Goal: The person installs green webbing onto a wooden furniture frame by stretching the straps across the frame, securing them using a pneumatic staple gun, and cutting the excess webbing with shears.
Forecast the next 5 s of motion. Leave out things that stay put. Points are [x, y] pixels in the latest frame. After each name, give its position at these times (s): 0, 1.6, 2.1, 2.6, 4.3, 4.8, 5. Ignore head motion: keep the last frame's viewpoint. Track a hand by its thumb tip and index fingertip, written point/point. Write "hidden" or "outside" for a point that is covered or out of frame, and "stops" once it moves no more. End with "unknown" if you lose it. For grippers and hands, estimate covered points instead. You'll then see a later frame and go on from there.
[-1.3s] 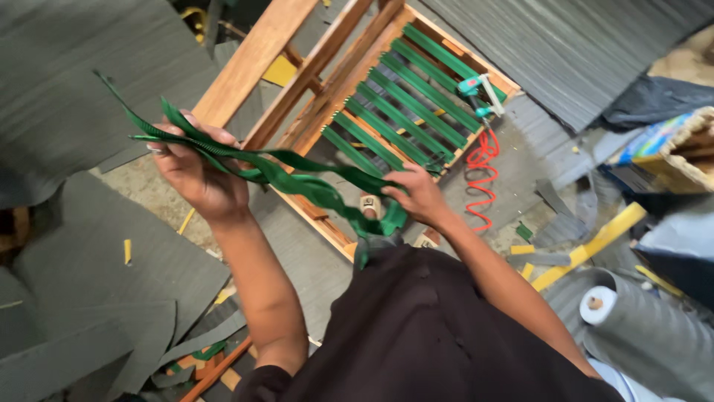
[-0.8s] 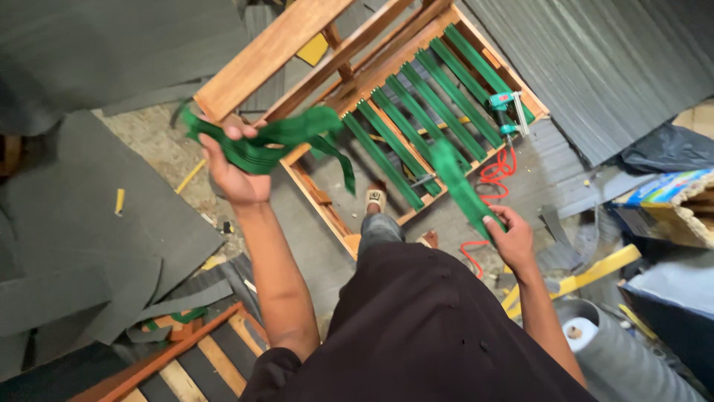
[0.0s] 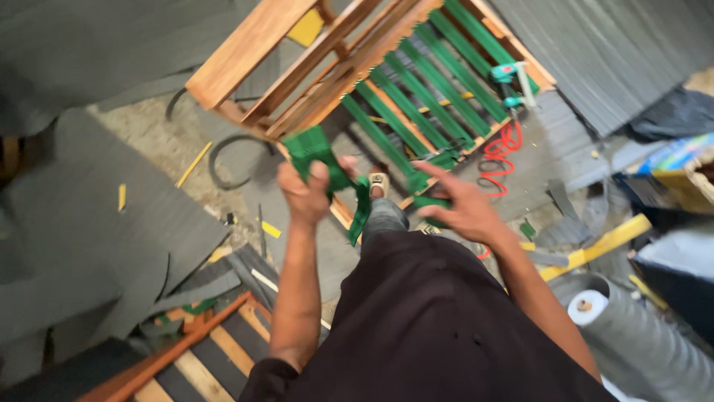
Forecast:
teal pneumatic staple gun: [507, 76] [507, 76] hidden hidden [503, 94] [353, 99] [323, 94]
orange coiled air hose: [498, 162] [498, 162] [498, 162] [498, 162] [498, 162] [401, 173] [376, 161]
green webbing strap: [430, 199] [351, 140] [365, 153] [367, 158] [350, 131] [337, 119] [332, 115]
green webbing strap: [318, 162] [310, 131] hidden hidden [324, 144] stops
green webbing strap: [312, 151] [301, 130] hidden hidden [320, 144] [329, 160] [327, 162]
left hand: [318, 164]/[338, 160] [327, 127]/[321, 127] unknown
right hand: [425, 215]/[425, 167] [404, 195]/[408, 186] [396, 186]/[399, 192] [400, 193]/[402, 197] [512, 96]/[520, 93] [375, 116]/[379, 122] [342, 109]/[343, 114]

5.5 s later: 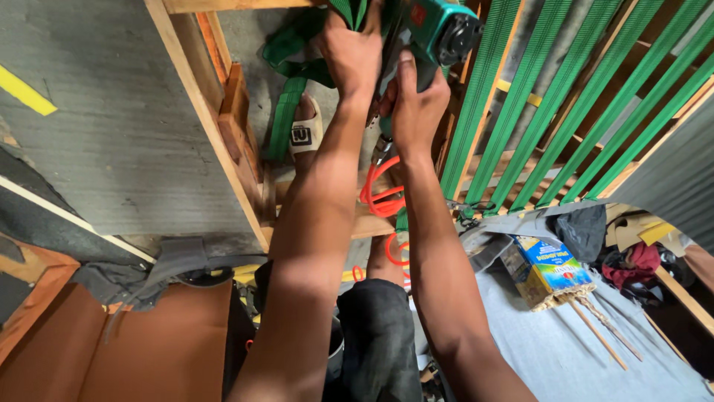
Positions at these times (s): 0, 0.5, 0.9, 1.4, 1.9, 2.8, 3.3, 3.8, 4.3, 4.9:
teal pneumatic staple gun: [437, 28] [420, 31] [428, 38] [431, 41] [378, 40] [342, 31] [366, 62] [415, 223] outside outside
orange coiled air hose: [385, 195] [389, 202] [396, 211] [389, 210] [369, 203] [368, 198] [373, 217] [379, 285] [404, 317] outside
green webbing strap: [292, 47] [305, 47] [365, 101] [339, 58] [337, 33] [292, 45] [315, 68] stops
green webbing strap: [284, 112] [277, 119] [318, 82] [278, 30] [275, 20] [256, 132] [241, 129] [319, 211] outside outside
left hand: outside/[356, 7] [322, 68]/[339, 74] [361, 104]/[354, 94] [331, 37]/[325, 33] [314, 2]/[305, 20] [266, 63]/[268, 65] [313, 124]/[310, 88] [360, 268]/[356, 261] outside outside
right hand: [407, 52]/[401, 75] [389, 56]/[387, 78] [386, 86]/[395, 89] [399, 71]/[397, 81] [348, 74]/[351, 90] [324, 68]/[328, 75] [336, 110]/[342, 110] [379, 254]/[382, 248] outside outside

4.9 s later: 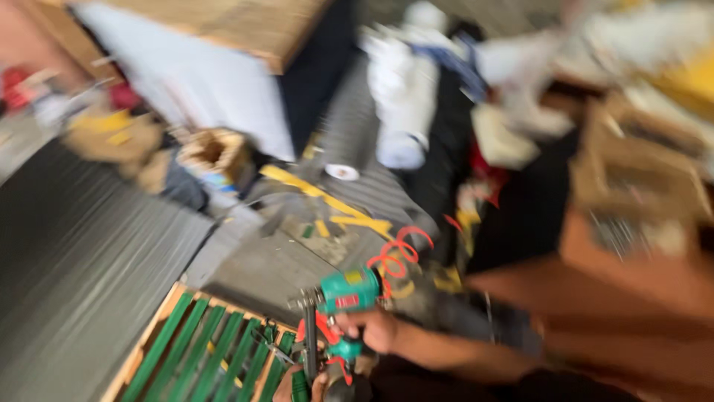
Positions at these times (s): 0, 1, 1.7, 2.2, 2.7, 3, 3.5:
teal pneumatic staple gun: [346, 295] [367, 273] [395, 259] [385, 280] [298, 332] [257, 299] [207, 367]
orange coiled air hose: [396, 255] [413, 256] [377, 280] [372, 290] [313, 368] [270, 373] [305, 395]
green webbing strap: [299, 385] hidden hidden [385, 333] outside outside outside
left hand: [322, 368]/[300, 362] [411, 336]/[399, 331] [392, 307]/[379, 296] [400, 328]/[392, 328] outside/[314, 400] outside/[269, 397] outside
right hand: [341, 319]/[330, 319] [623, 212]/[626, 202] [467, 194]/[463, 184] [393, 239]/[374, 238] [316, 281]/[312, 276] [271, 251]/[254, 270] [220, 356]/[255, 368]

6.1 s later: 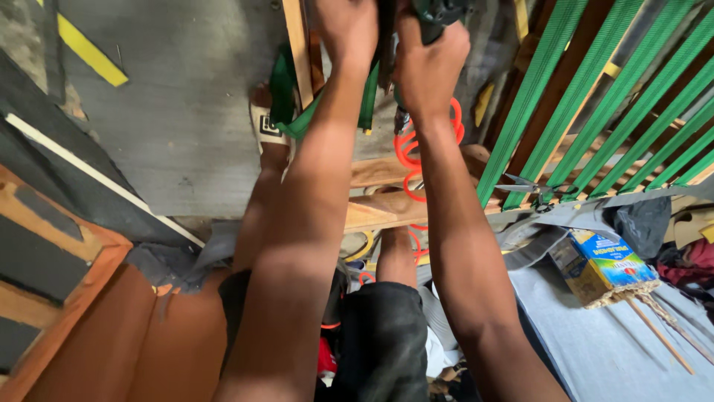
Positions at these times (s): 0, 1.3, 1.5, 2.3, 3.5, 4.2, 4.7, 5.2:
teal pneumatic staple gun: [430, 17] hidden hidden hidden hidden hidden [570, 195] [504, 221]
orange coiled air hose: [424, 151] [497, 229] [506, 224] [506, 224] [506, 224] [506, 224] [506, 224] [500, 229]
green webbing strap: hidden hidden hidden [425, 76] [449, 140] [407, 161] [411, 153] [414, 158]
green webbing strap: hidden [331, 160] [329, 154] [412, 187] stops
green webbing strap: [288, 100] [362, 105] stops
left hand: outside [343, 248]/[345, 250] [339, 237]/[338, 244] [365, 258]/[355, 253] [466, 186]/[462, 183] [415, 213]/[418, 218] [428, 219]/[417, 224] [426, 217]/[423, 221]
right hand: [406, 8]/[406, 31] [574, 171]/[582, 163] unknown

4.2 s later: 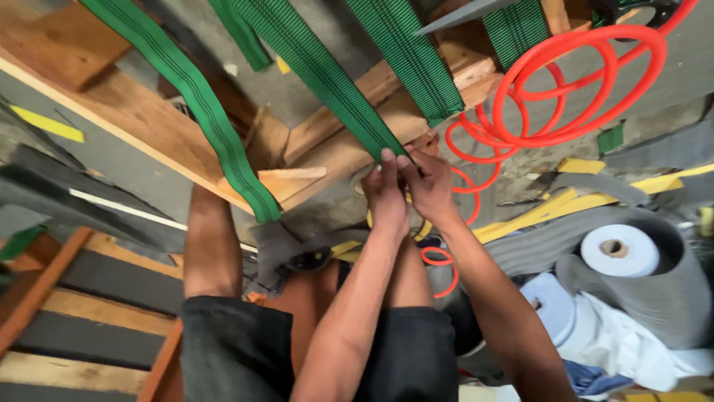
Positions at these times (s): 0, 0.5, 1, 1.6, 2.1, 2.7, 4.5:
teal pneumatic staple gun: hidden outside [520, 100] [428, 201] [426, 202] [492, 210] hidden
orange coiled air hose: [547, 95] [547, 95] [545, 117] [409, 248] [402, 254] [420, 245] [410, 173]
green webbing strap: [318, 78] [314, 62] [314, 71] [337, 82] [337, 87] [314, 77] [314, 77]
green webbing strap: [190, 95] [190, 95] [190, 95] [190, 95] [190, 95] [190, 95] [296, 92]
left hand: [386, 153]/[406, 159] [405, 155]/[409, 168] [405, 152]/[413, 160] [414, 162]/[414, 160] [419, 161]/[416, 151] [414, 189]/[413, 179] [316, 145]/[318, 156]
right hand: [401, 162]/[400, 168] [474, 160]/[482, 127] outside [418, 213]/[424, 193] [412, 214]/[417, 198] [451, 228]/[470, 220] [457, 79]/[489, 44]

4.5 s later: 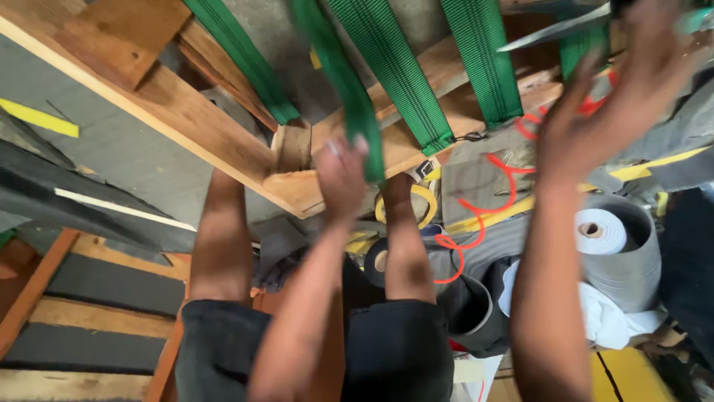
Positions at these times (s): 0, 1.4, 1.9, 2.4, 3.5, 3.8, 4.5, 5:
teal pneumatic staple gun: hidden [642, 36] [503, 148] [405, 227] [454, 233] [413, 218] [454, 137] [411, 111]
orange coiled air hose: [496, 179] [496, 179] [532, 155] [447, 185] [438, 192] [444, 197] [433, 234] [483, 178]
green webbing strap: [346, 89] [279, 77] [294, 96] [324, 109] [343, 115] [312, 84] stops
green webbing strap: [243, 61] [243, 61] [243, 61] [243, 61] [243, 61] [243, 61] [243, 61] outside
left hand: [354, 141]/[353, 152] [424, 143]/[414, 141] [426, 147]/[416, 141] [434, 163]/[425, 158] [414, 244]/[404, 228] [378, 163]/[368, 153] [302, 132]/[302, 113] outside
right hand: [554, 95]/[598, 68] [523, 165]/[521, 157] [635, 133]/[635, 124] [403, 237]/[417, 209] [447, 239]/[462, 217] [407, 224]/[423, 201] [441, 199]/[476, 151] [402, 198]/[404, 178]

